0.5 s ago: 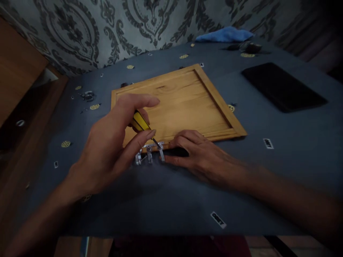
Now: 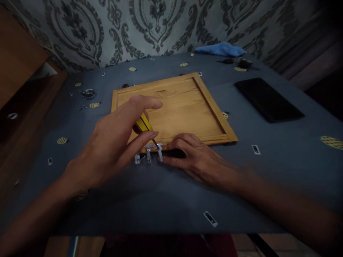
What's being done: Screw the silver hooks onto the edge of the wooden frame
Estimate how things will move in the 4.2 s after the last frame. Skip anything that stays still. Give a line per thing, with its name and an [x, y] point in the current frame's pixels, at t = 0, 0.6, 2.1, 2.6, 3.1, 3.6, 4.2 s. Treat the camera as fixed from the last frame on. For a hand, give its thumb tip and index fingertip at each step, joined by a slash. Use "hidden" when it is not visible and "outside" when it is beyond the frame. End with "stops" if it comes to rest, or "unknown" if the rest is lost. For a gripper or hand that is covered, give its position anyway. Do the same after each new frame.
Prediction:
yellow and black screwdriver: [146, 126] [139, 117] [149, 128] [146, 128] stops
left hand: [152, 130]/[161, 108] [146, 124]/[157, 91] [157, 136]/[168, 104] [150, 135]/[164, 103] [155, 136]/[159, 104] [155, 137]/[153, 104] [150, 135]/[157, 101]

